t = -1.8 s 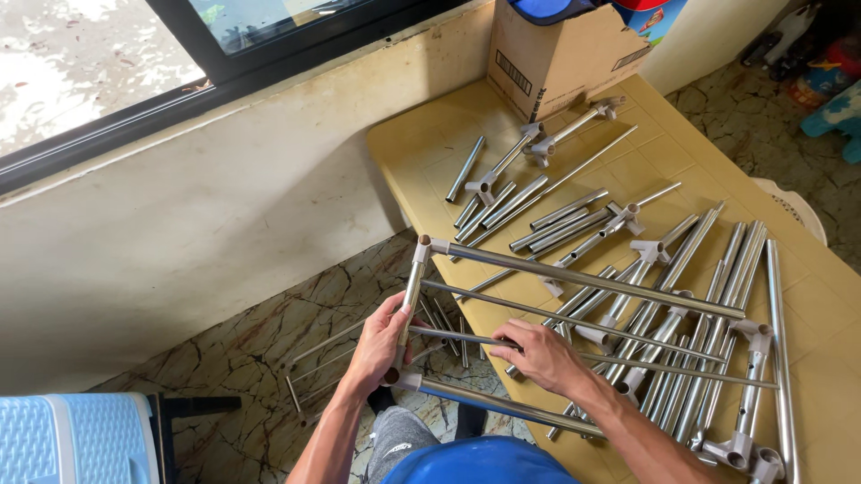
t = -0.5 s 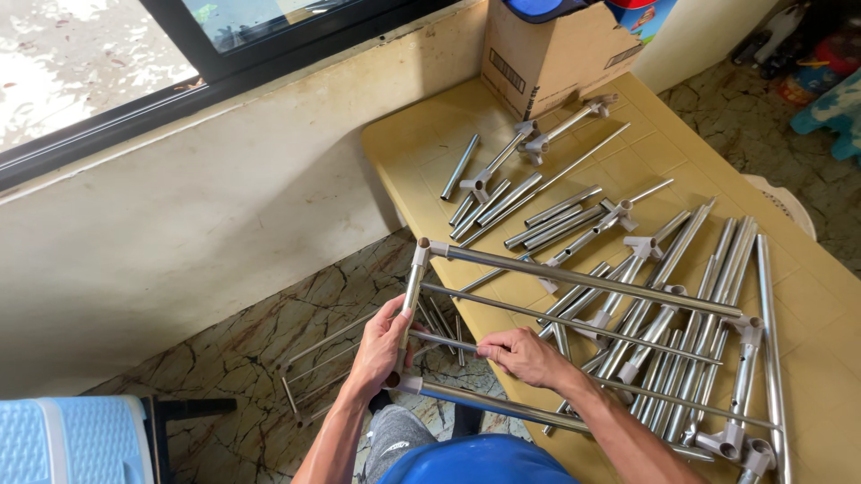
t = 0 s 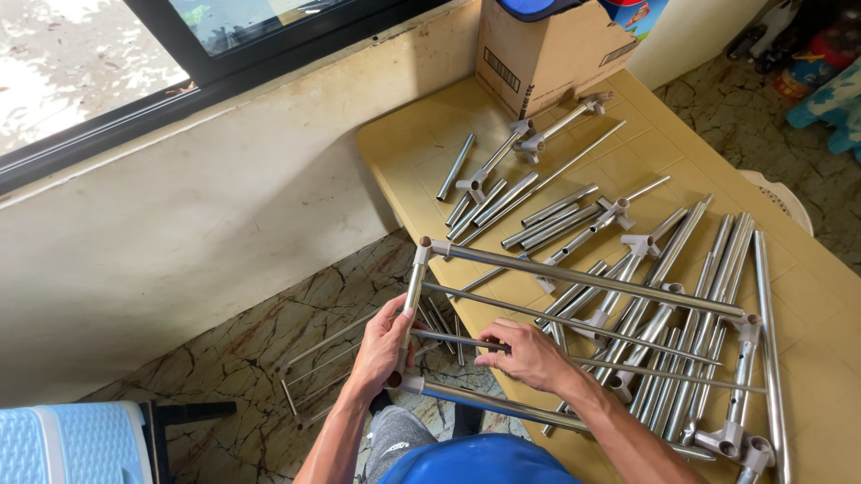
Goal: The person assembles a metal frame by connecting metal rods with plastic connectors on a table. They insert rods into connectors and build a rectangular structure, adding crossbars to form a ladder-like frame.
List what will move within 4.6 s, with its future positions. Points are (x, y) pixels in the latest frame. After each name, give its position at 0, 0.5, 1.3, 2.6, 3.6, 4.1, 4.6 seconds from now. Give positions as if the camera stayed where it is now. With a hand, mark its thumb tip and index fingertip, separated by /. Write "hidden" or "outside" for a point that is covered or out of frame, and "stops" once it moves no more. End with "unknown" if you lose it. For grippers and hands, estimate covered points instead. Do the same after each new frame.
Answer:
thin metal crossbar rod: (587, 362) (601, 376) (598, 374) (598, 347) (596, 358) (597, 373) (599, 366)
left hand: (409, 310)/(417, 294) (416, 306)/(423, 293) (419, 305)/(424, 286) (420, 287)/(426, 272) (418, 309)/(423, 292) stops
right hand: (476, 362)/(483, 344) (480, 350)/(481, 351) (478, 347)/(479, 346) (478, 324)/(480, 325) (472, 341)/(475, 339) (465, 347)/(469, 351) (464, 344)/(467, 343)

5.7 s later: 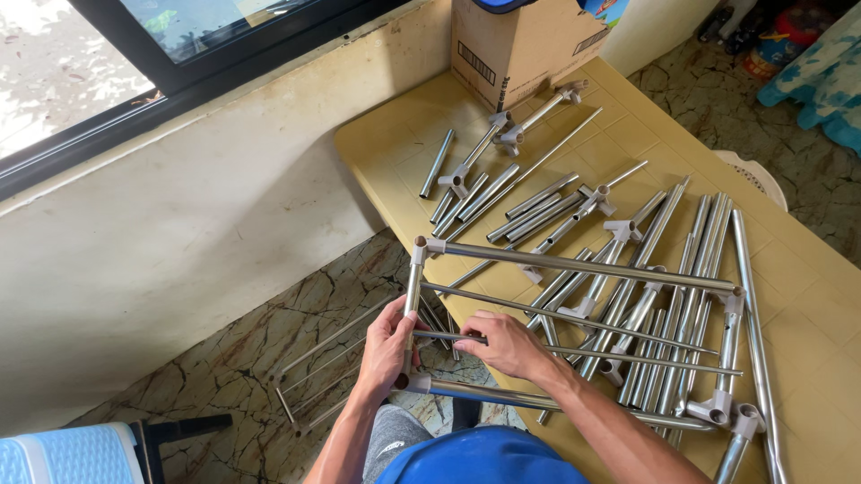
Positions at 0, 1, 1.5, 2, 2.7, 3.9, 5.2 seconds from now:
ladder-like metal frame: (562, 329) (546, 338) (532, 347) (517, 339) (505, 331) (492, 330) (494, 330)
thin metal crossbar rod: (576, 352) (551, 359) (530, 361) (517, 362) (510, 357) (500, 357) (500, 357)
short metal tube with two plastic corner connectors: (727, 354) (727, 354) (727, 354) (727, 354) (727, 354) (740, 356) (694, 325)
left hand: (413, 313)/(415, 295) (391, 323)/(392, 303) (376, 327)/(379, 311) (360, 327)/(362, 312) (359, 327)/(358, 315) (349, 332)/(347, 320) (344, 337)/(343, 326)
right hand: (456, 346)/(469, 339) (505, 344)/(509, 344) (580, 349)/(581, 347) (612, 329)/(614, 326) (712, 386)/(717, 379) (757, 384)/(726, 378) (700, 346)/(701, 338)

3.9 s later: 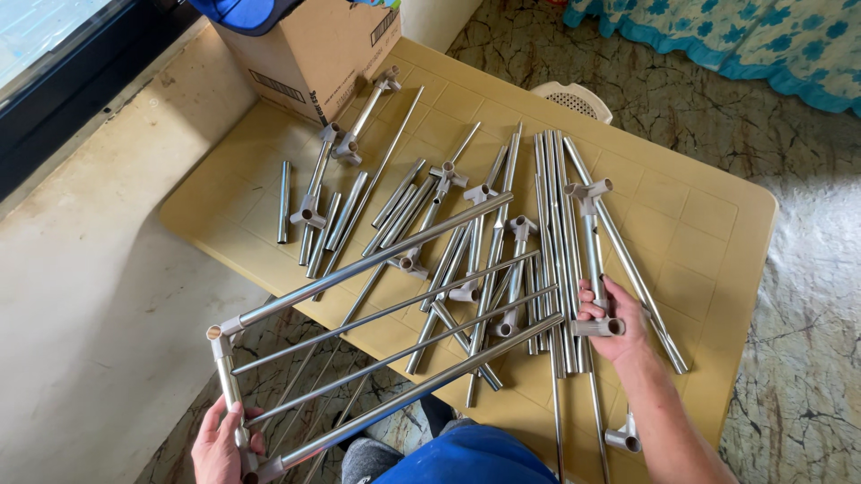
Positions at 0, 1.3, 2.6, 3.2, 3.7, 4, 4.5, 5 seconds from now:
ladder-like metal frame: (390, 331) (390, 330) (361, 314) (388, 277) (405, 266) (407, 267) (416, 269) (410, 276)
thin metal crossbar rod: (406, 352) (406, 352) (381, 334) (390, 287) (400, 271) (402, 269) (407, 270) (406, 277)
short metal tube with two plastic corner connectors: (593, 258) (553, 247) (440, 218) (493, 205) (511, 217) (520, 223) (524, 233) (582, 277)
left hand: (236, 405)/(234, 392) (233, 412)/(232, 400) (238, 385)/(206, 365) (247, 286)/(238, 265) (292, 246)/(264, 218) (410, 249)/(414, 245) (498, 235)/(498, 236) (504, 238)/(495, 240)
right hand: (607, 278)/(585, 284) (557, 266)/(558, 258) (436, 232)/(437, 212) (482, 218)/(494, 208) (502, 229)/(517, 224) (507, 238)/(523, 238) (517, 244)/(529, 240) (560, 277)/(583, 259)

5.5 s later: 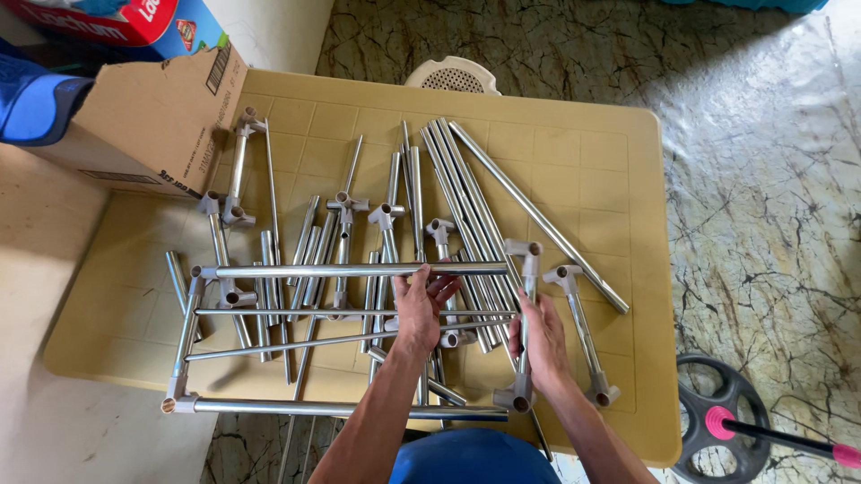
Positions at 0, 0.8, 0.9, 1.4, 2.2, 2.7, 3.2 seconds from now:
short metal tube with two plastic corner connectors: (526, 327) (508, 325) (504, 325) (519, 341) (534, 339) (545, 349) (540, 352)
left hand: (425, 266)/(418, 269) (428, 260)/(433, 264) (429, 261)/(434, 265) (429, 262)/(435, 264) (432, 263)/(443, 270) stops
right hand: (527, 302)/(518, 300) (521, 268)/(514, 270) (521, 263)/(513, 271) (540, 271)/(517, 280) (532, 269)/(531, 263) (554, 267)/(521, 285) (551, 265)/(517, 270)

